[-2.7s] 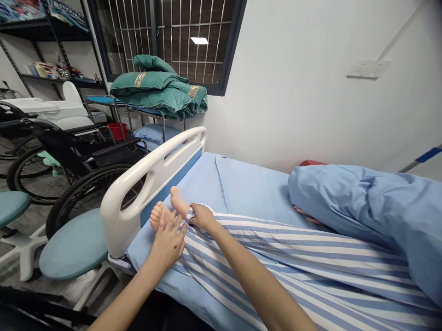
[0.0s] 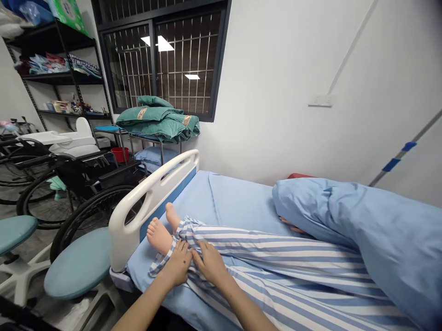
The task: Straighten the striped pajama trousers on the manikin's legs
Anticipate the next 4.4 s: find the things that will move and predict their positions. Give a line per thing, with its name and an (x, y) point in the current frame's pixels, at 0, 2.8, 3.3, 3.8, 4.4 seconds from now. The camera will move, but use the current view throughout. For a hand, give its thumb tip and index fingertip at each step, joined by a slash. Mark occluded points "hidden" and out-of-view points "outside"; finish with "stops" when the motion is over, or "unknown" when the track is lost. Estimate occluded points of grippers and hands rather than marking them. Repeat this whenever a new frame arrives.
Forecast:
manikin leg in striped pajama trousers: (256, 294) (234, 290) (234, 293) (252, 289) (241, 282)
left hand: (184, 269)/(194, 251) (193, 248)/(190, 252) stops

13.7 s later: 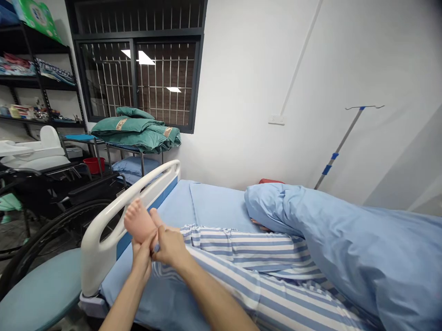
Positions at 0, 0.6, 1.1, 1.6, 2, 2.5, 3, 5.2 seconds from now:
manikin leg in striped pajama trousers: (235, 285) (222, 292) (249, 264) (255, 236) (247, 271) (218, 285) (228, 281) (222, 288)
left hand: (157, 231)/(149, 227) (151, 260)/(148, 255) (166, 209)/(155, 204) (226, 158)/(199, 137) (166, 211)/(152, 206) (151, 260)/(146, 255) (153, 243)/(144, 240) (149, 265)/(143, 265)
right hand: (155, 257)/(160, 235) (153, 283)/(156, 261) (168, 222)/(175, 207) unknown

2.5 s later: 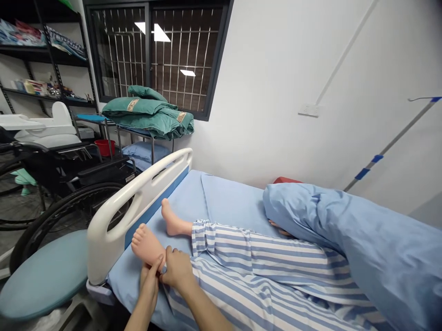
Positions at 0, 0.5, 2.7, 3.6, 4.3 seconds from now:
manikin leg in striped pajama trousers: (238, 298) (258, 303) (242, 300) (242, 305) (250, 306)
left hand: (161, 257)/(156, 250) (166, 242)/(156, 236) (158, 262)/(151, 259) (157, 269)/(148, 262) (163, 270)/(161, 272)
right hand: (164, 278)/(167, 257) (164, 270)/(171, 245) (163, 279)/(168, 257) stops

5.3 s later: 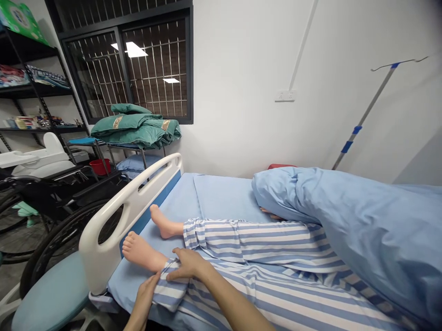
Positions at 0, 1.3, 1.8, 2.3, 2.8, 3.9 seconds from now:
manikin leg in striped pajama trousers: (252, 294) (248, 289) (252, 294) (245, 287) stops
manikin leg in striped pajama trousers: (242, 240) (242, 240) (242, 240) (242, 240) (245, 240) (249, 225)
left hand: (163, 272)/(164, 275) (174, 248)/(175, 248) (173, 249)/(176, 248) (208, 235)/(210, 213) (186, 234)/(188, 223) (186, 211)/(188, 203)
right hand: (168, 282)/(172, 253) (170, 274)/(177, 263) (173, 274)/(177, 264) (227, 242)/(226, 245) (225, 262)/(223, 260) (227, 233)/(223, 234)

